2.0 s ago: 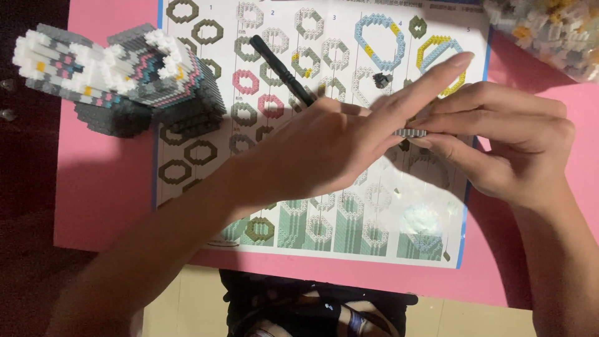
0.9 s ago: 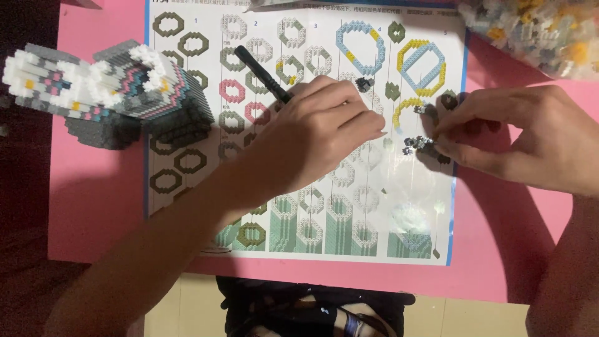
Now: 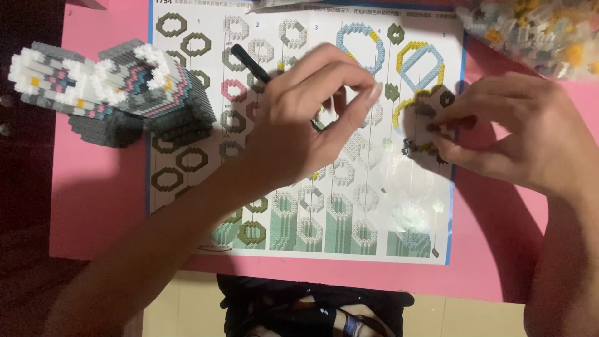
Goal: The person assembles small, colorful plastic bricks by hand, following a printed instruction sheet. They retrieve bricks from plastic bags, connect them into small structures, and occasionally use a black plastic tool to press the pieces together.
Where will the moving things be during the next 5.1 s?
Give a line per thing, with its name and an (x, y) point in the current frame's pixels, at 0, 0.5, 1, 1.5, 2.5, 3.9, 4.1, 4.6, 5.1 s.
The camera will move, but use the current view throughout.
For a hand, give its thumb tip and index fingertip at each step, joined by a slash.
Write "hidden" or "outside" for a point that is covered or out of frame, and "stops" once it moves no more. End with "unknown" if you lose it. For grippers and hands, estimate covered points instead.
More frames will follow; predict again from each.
gray brick strip: (434, 127) (405, 125) (384, 89) (382, 96) (395, 106) (401, 112) stops
left hand: (373, 93)/(373, 97) (394, 128)/(408, 124) (372, 88)/(390, 83) (372, 94)/(389, 86) (384, 107)/(398, 97) stops
right hand: (432, 143)/(438, 124) (421, 127)/(427, 123) (412, 148)/(414, 133) (410, 125)/(419, 94) (401, 110)/(413, 97) (409, 112)/(415, 108) (412, 114)/(417, 109) stops

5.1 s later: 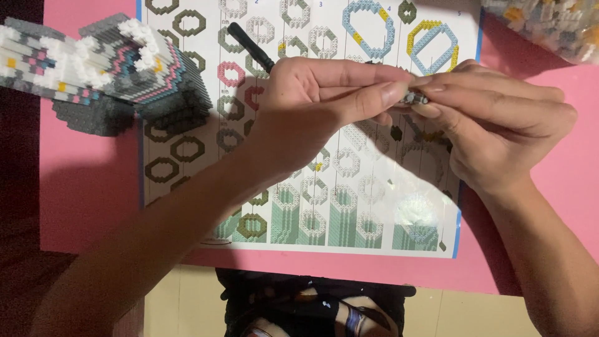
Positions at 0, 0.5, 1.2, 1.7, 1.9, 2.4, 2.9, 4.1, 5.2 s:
gray brick strip: (415, 96) (410, 96) (399, 103) (391, 109) (392, 112) (409, 109) (410, 118) (399, 103) (411, 100)
left hand: (398, 95)/(409, 80) (396, 94)/(405, 77) (390, 98)/(400, 61) (393, 117)/(411, 79) (395, 114)/(411, 84) (403, 113)/(415, 55) (403, 125)/(422, 67) (387, 112)/(406, 58) (390, 109)/(397, 89)
right hand: (427, 101)/(428, 94) (416, 98)/(421, 92) (405, 95)/(407, 95) (401, 106)/(411, 104) (410, 106)/(413, 104) (405, 127)/(428, 88) (400, 135)/(408, 101) (404, 122)/(422, 91) (424, 105)/(428, 97)

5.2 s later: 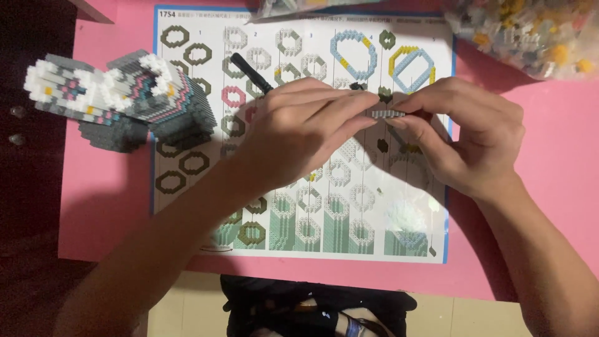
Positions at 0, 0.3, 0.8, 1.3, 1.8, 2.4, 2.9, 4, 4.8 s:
gray brick strip: hidden (352, 124) (352, 124) (359, 108) (368, 89) (372, 97) (362, 84) (332, 196) hidden
gray brick strip: (387, 113) (433, 76) (451, 56) (444, 51) (399, 94) (386, 109) (416, 92) (357, 188) (357, 188)
left hand: (370, 122)/(373, 104) (354, 96)/(354, 88) (353, 131)/(353, 124) (364, 113)/(370, 107) (370, 112)/(370, 87) (374, 118)/(376, 90) (366, 105)/(368, 84) (335, 195)/(316, 201) (329, 203)/(332, 188)
right hand: (397, 117)/(402, 110) (435, 81)/(449, 79) (451, 63)/(475, 65) (447, 57)/(460, 36) (397, 104)/(406, 76) (382, 124)/(386, 85) (401, 108)/(411, 70) (363, 218)/(376, 198) (363, 215)/(372, 199)

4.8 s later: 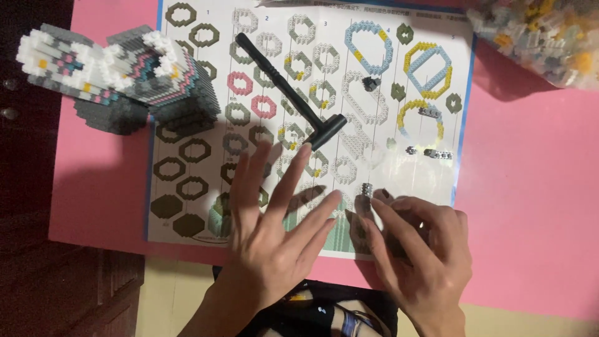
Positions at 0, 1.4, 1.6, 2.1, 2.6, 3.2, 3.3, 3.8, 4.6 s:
gray brick strip: hidden (331, 206) (333, 207) hidden hidden hidden hidden (319, 207) (322, 203)
gray brick strip: (366, 191) (354, 207) (351, 209) hidden hidden (353, 217) stops
left hand: (336, 204)/(341, 190) (337, 207)/(343, 190) (345, 207)/(343, 177) (341, 230)/(341, 178) (343, 217)/(339, 176) (336, 214)/(340, 182) (340, 213)/(330, 169) (324, 171)/(326, 119) (336, 206)/(313, 194)
right hand: (369, 219)/(380, 203) (355, 221)/(365, 193) (352, 225)/(364, 194) (358, 229)/(362, 201) (359, 222)/(352, 198) (350, 229)/(364, 197) stops

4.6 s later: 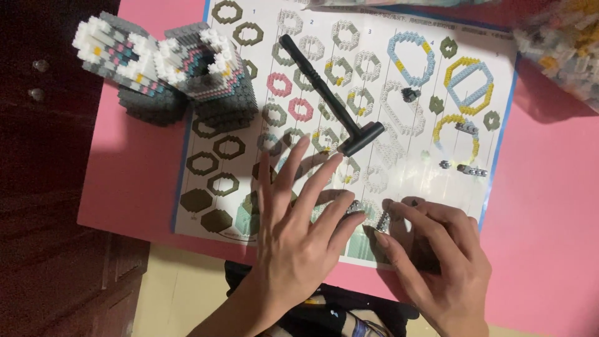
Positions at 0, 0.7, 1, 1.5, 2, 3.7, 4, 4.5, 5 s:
gray brick strip: (354, 208) (338, 208) (341, 216) (340, 215) hidden hidden hidden hidden hidden
gray brick strip: (384, 221) (384, 218) (385, 217) (383, 218) (385, 221) (385, 244) (385, 234) (382, 229) (379, 223)
left hand: (371, 212)/(349, 198) (360, 214)/(331, 219) (362, 223)/(330, 201) (353, 213)/(334, 204) (352, 215)/(346, 211) (287, 190)/(232, 241) (330, 230)/(318, 226) (315, 219)/(326, 216) (300, 203)/(298, 189)
right hand: (383, 234)/(396, 207) (387, 225)/(386, 206) (386, 229)/(399, 219) (391, 225)/(398, 224) (394, 225)/(396, 225) (386, 260)/(396, 245) (389, 241)/(399, 234) (433, 242)/(430, 237) outside

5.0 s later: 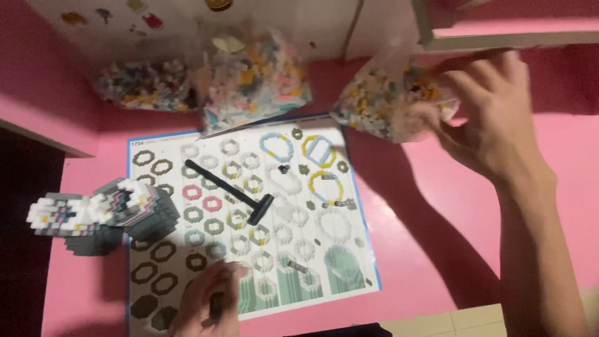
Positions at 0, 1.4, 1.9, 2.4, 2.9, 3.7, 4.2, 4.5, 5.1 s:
gray brick strip: hidden hidden (339, 143) (326, 138) (336, 132) (333, 135) (335, 147) (335, 153) hidden
clear bag of yellow, white and blue bricks: (393, 101) (398, 127) (387, 127) (389, 128) (384, 127) (391, 132) (387, 135) (385, 133) (388, 121)
left hand: (233, 274)/(232, 263) (364, 132)/(338, 163) (352, 114)/(354, 157) (347, 106)/(360, 150) (356, 100)/(346, 143) (356, 112)/(335, 149) (349, 140)/(352, 180) (358, 137)/(354, 180) (357, 92)/(379, 124)
right hand: (407, 112)/(426, 80) (444, 130)/(446, 143) (396, 154)/(394, 128) (408, 160)/(409, 167) (436, 124)/(416, 97) (440, 144)/(416, 139) (394, 147)/(390, 138) (393, 144)/(395, 152) (404, 132)/(401, 119)

